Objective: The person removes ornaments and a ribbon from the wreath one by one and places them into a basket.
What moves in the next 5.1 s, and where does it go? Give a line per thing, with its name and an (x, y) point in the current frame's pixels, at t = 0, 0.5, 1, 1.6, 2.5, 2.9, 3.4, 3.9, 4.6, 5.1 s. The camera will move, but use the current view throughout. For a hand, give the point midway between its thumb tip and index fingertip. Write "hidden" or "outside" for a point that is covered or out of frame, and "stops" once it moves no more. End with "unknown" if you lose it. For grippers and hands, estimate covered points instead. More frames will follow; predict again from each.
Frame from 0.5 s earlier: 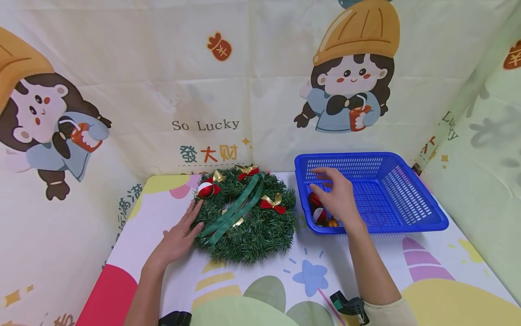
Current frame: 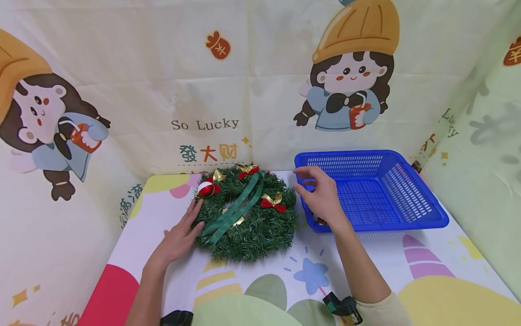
red and white ball ornament: (206, 189) (206, 189) (206, 189) (206, 189) (205, 189) (206, 188) (207, 186) (210, 184) (219, 183) (231, 184)
right hand: (293, 179) (249, 179) (224, 182) (209, 188) (199, 190) (200, 190) (202, 187) (206, 184) (216, 182) (227, 184)

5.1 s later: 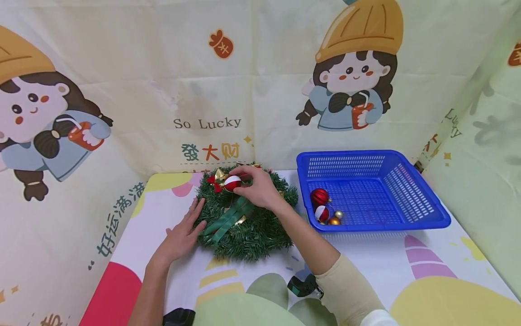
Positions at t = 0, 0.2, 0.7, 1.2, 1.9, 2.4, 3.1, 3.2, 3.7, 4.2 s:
red and white ball ornament: (233, 183) (236, 184) (242, 186) (255, 187) (276, 185) (290, 184) (310, 180) (312, 180) (321, 179) (328, 180)
right hand: (229, 183) (233, 184) (240, 187) (254, 186) (275, 185) (291, 184) (311, 180) (313, 180) (323, 178) (331, 179)

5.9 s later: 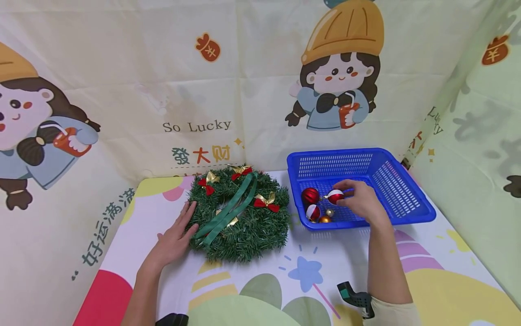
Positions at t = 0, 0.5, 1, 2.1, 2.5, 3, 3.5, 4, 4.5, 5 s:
red and white ball ornament: (335, 197) (329, 200) (327, 206) stops
right hand: (335, 196) (331, 201) (328, 202) (327, 201) (328, 196) (331, 181) (323, 175) (305, 179) (278, 186) (258, 180)

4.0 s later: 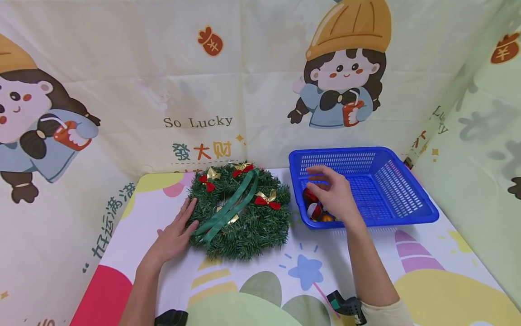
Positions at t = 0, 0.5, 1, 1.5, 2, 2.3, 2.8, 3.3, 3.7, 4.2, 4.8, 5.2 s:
green ribbon: (229, 208) (229, 208) (229, 208) (229, 208) (228, 207) (228, 207) (229, 207) (231, 206) (233, 205) (239, 200) (252, 193) (267, 184)
right hand: (307, 178) (280, 184) (260, 177) (251, 172) (249, 175) (249, 175) (249, 174) (250, 170) (256, 167) (269, 160) (287, 148) (300, 144)

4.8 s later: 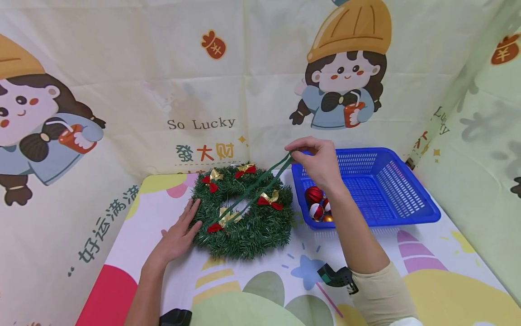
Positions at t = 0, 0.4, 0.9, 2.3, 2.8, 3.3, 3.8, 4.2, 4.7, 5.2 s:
green ribbon: (255, 193) (270, 184) (310, 166) (348, 172) (337, 175) (326, 181) (314, 185) (312, 191) (313, 195) (315, 197)
right hand: (289, 149) (302, 145) (330, 137) (384, 126) (357, 140) (336, 157) (324, 172) (324, 184) (321, 197) (322, 209)

